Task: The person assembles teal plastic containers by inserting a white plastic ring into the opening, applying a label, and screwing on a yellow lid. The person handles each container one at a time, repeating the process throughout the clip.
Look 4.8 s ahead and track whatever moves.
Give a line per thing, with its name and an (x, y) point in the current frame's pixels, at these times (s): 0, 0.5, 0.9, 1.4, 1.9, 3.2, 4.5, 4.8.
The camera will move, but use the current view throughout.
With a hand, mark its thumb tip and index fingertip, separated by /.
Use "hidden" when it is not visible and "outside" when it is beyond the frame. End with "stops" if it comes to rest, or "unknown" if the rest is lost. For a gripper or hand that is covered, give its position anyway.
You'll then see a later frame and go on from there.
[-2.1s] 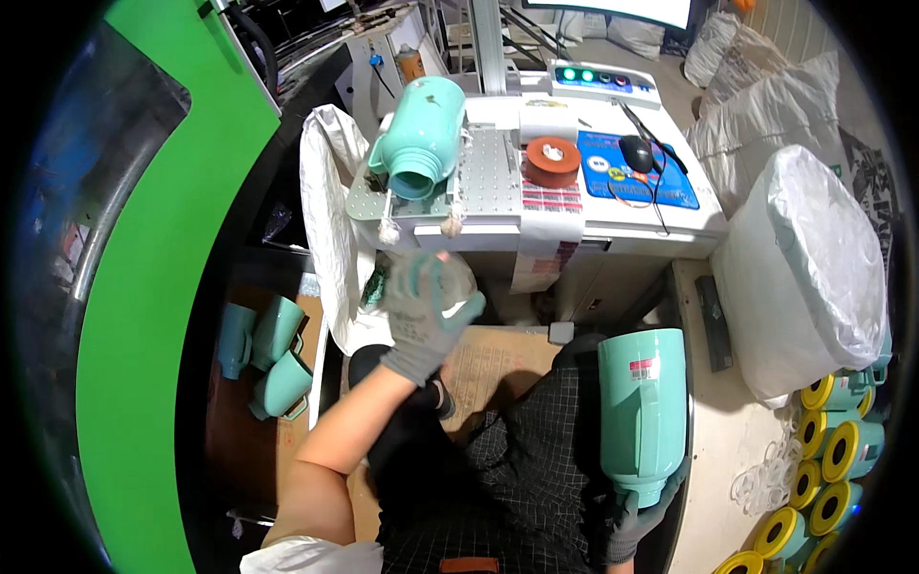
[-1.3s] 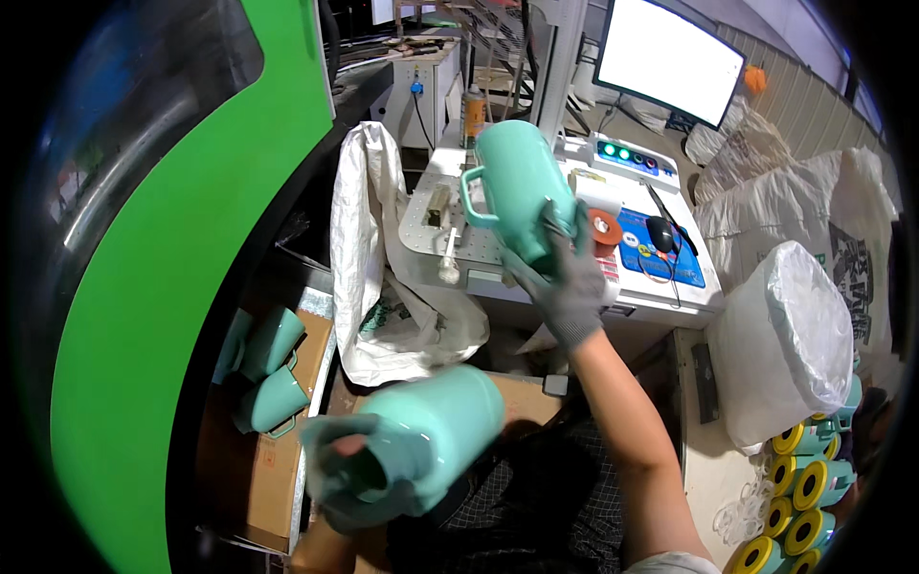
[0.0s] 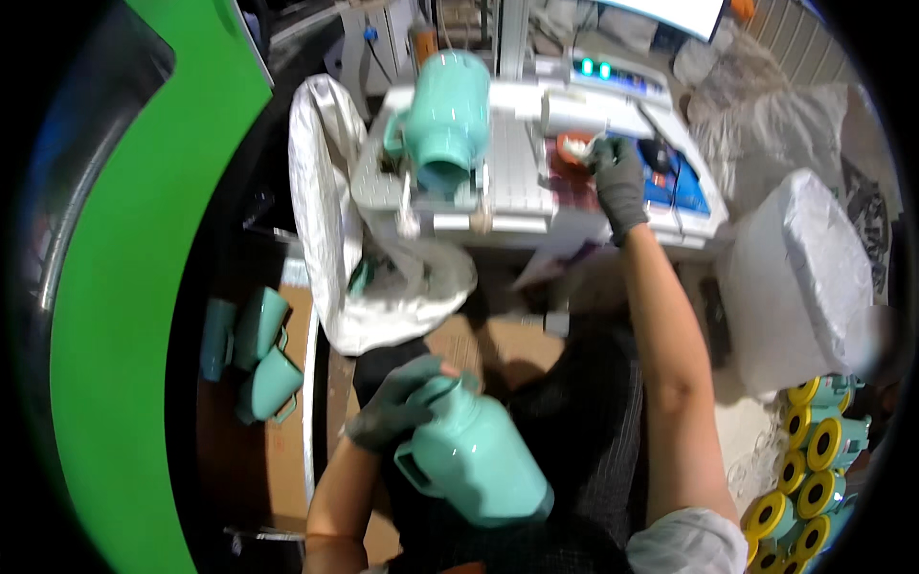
teal plastic container with handle: (478, 456) (505, 466) (404, 418) (409, 410) (403, 410) (492, 523) (510, 508) (518, 498)
small white cloth wad: (577, 146) (642, 407) (697, 442) (696, 453) (701, 484) (561, 522) hidden (613, 453)
left hand: (430, 413)/(442, 364) (459, 405)/(483, 370) (267, 379)/(296, 332) (267, 380)/(289, 341) (257, 391)/(274, 346) (354, 498)/(370, 440) (425, 417)/(419, 426) (402, 449)/(435, 409)
right hand: (594, 148)/(593, 154) (669, 394)/(660, 396) (710, 439)/(710, 437) (714, 445)/(717, 437) (719, 476)/(722, 467) (535, 515)/(543, 509) (552, 523)/(550, 518) (590, 454)/(590, 440)

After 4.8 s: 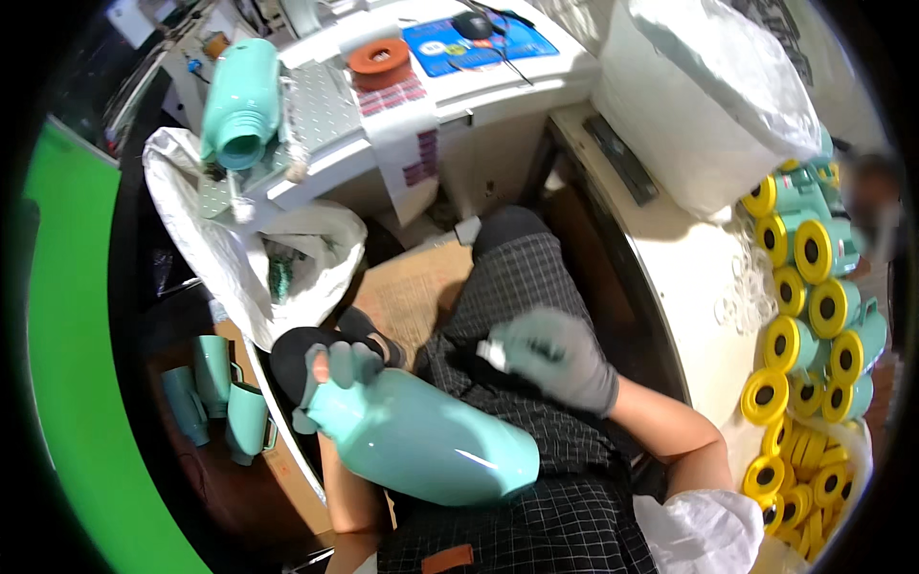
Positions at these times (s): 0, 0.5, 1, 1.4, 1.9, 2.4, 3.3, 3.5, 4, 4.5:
teal plastic container with handle: (424, 438) (385, 417) (385, 400) (362, 412) (379, 404) (417, 437) (463, 392) (455, 373) (387, 320) (416, 320)
small white cloth wad: (491, 353) (403, 56) (361, 49) (379, 50) hidden hidden hidden (362, 53) stops
yellow screw lid: (764, 396) (764, 396) (764, 396) (764, 396) (764, 396) (764, 396) (764, 396) (764, 396) (657, 341) (573, 311)
left hand: (304, 427)/(320, 375) (303, 404)/(307, 363) (310, 376)/(317, 346) (309, 392)/(320, 339) (299, 379)/(315, 333) (294, 402)/(335, 349) (421, 447)/(380, 350) (361, 353)/(341, 291) (292, 315)/(304, 299) (323, 344)/(340, 324)
right hand: (510, 355)/(502, 340) (418, 67)/(418, 57) (384, 45)/(387, 37) (402, 48)/(418, 47) (486, 313)/(456, 282) (415, 346)/(403, 320) (511, 346)/(494, 330) (623, 323)/(635, 298) (695, 345)/(694, 322) (564, 326)/(584, 298)

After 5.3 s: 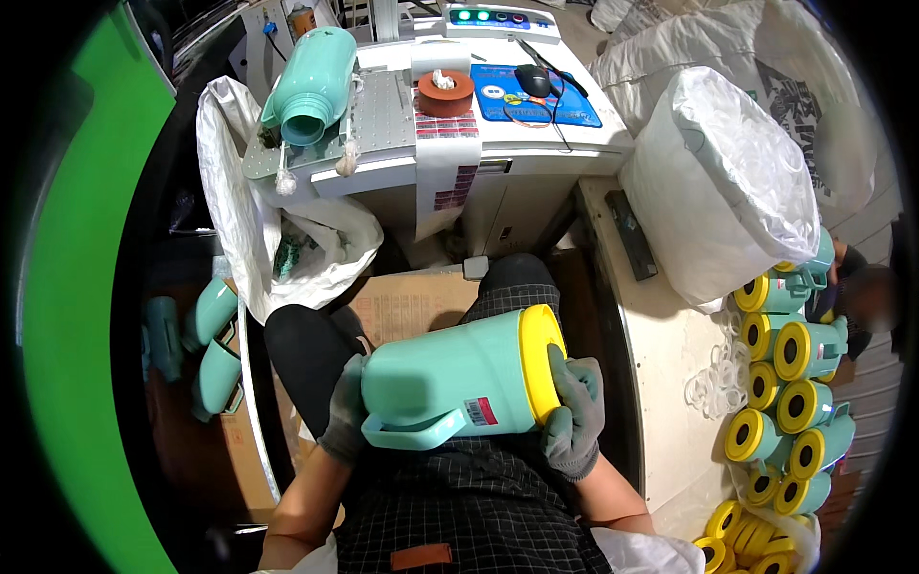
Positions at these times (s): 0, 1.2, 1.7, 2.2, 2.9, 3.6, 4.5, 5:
teal plastic container with handle: (452, 380) (772, 332) (829, 281) hidden hidden (673, 326) (670, 324) (744, 319)
teal plastic container with handle: (216, 383) (216, 383) (216, 383) (216, 383) (191, 386) (425, 319) (457, 302) (465, 295)
yellow screw lid: (543, 363) hidden (814, 273) hidden hidden (736, 333) (733, 315) (778, 343)
left hand: (359, 359)/(375, 364) (440, 375)/(417, 300) (433, 375)/(424, 336) (242, 389)/(233, 398) (201, 402)/(193, 398) (382, 382)/(378, 362) (429, 348)/(428, 345) (435, 334)/(431, 317)
right hand: (548, 418)/(549, 358) (730, 372)/(728, 340) (798, 257)/(796, 252) (725, 299)/(731, 295) (569, 267)/(558, 250) (542, 309)/(520, 273) (697, 321)/(730, 326) (770, 364)/(764, 340)

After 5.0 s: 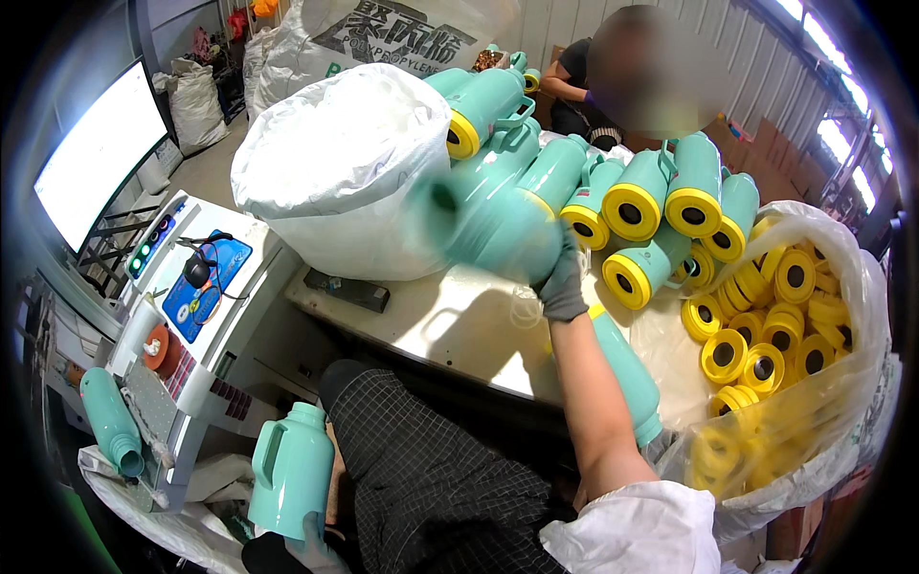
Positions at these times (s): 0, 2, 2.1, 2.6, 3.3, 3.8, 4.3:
teal plastic container with handle: (292, 474) (279, 506) (277, 507) (306, 496) (344, 539) (300, 561) (279, 535)
teal container with yellow lid: (626, 380) (475, 84) hidden hidden hidden hidden hidden
left hand: (306, 513)/(298, 503) (291, 538)/(277, 529) (291, 543)/(281, 531) (338, 537)/(317, 514) (437, 518)/(392, 461) (354, 561)/(287, 522) outside
right hand: (561, 221)/(534, 214) (476, 99)/(480, 97) (474, 98)/(477, 98) (341, 487)/(314, 450) (433, 520)/(434, 508) (327, 461)/(310, 428) (363, 438)/(367, 444)

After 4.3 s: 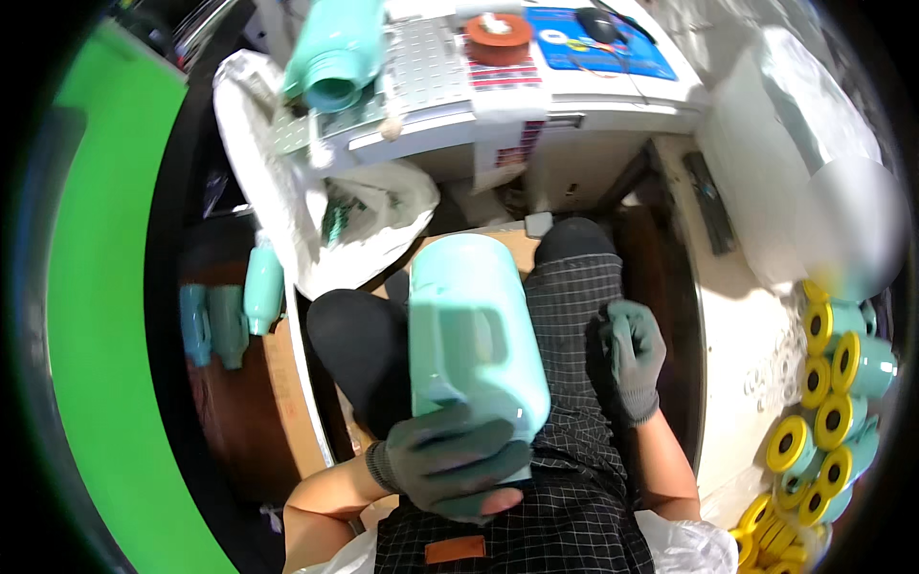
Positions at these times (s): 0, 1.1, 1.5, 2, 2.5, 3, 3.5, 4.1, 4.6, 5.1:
teal plastic container with handle: (471, 344) (412, 332) (403, 333) (331, 307) (363, 280) (373, 309) (340, 344) (349, 335) (451, 414) (453, 416)
small white cloth wad: (495, 23) (495, 23) (495, 23) (495, 25) (545, 170) (557, 539) (556, 565) (563, 556) (490, 435) (482, 519)
left hand: (491, 476)/(502, 454) (291, 367)/(269, 305) (274, 361)/(265, 300) (225, 358)/(224, 313) (240, 321)/(240, 275) (233, 347)/(223, 284) (226, 393)/(199, 333) (215, 373)/(211, 311) (353, 345)/(392, 293) (368, 354)/(401, 305)
right hand: (613, 321)/(607, 328) (637, 339)/(636, 328) (618, 277)/(623, 261) (490, 25)/(511, 33) (566, 162)/(573, 153) (582, 537)/(584, 526) (575, 566)/(576, 557) (581, 553)/(589, 543) (514, 421)/(505, 412) (514, 500)/(508, 505)

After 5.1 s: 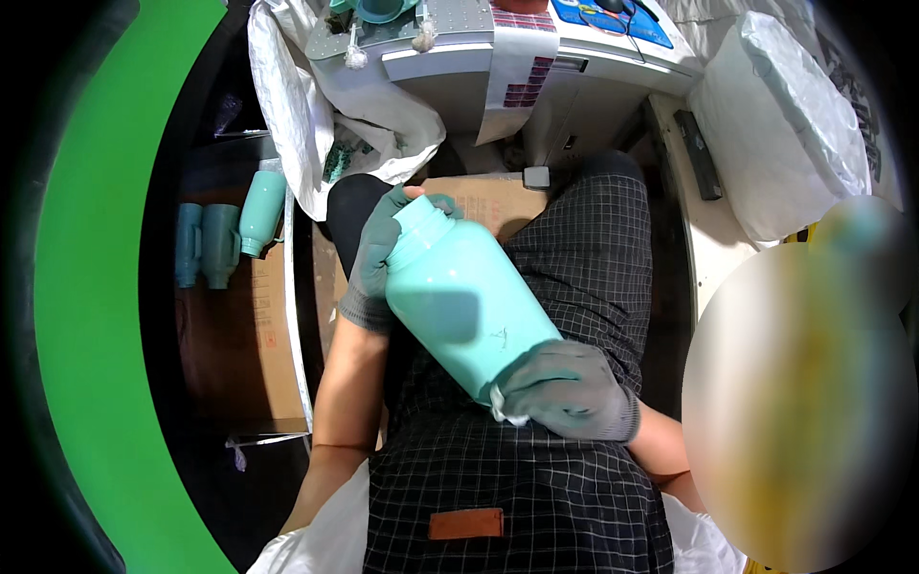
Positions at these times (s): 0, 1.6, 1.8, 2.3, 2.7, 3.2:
teal plastic container with handle: (467, 304) (480, 256) (481, 255) (482, 265) (450, 239) (463, 199)
small white cloth wad: (504, 406) (521, 224) (549, 267) (552, 273) (612, 251) (703, 303)
left hand: (389, 226)/(423, 190) (435, 202)/(459, 194) (431, 199)/(458, 193) (429, 202)/(459, 193) (372, 160)/(379, 142) (468, 188)/(441, 157)
right hand: (532, 395)/(528, 397) (546, 263)/(549, 258) (565, 292)/(582, 288) (569, 299)/(587, 296) (607, 274)/(597, 259) (703, 314)/(705, 292)

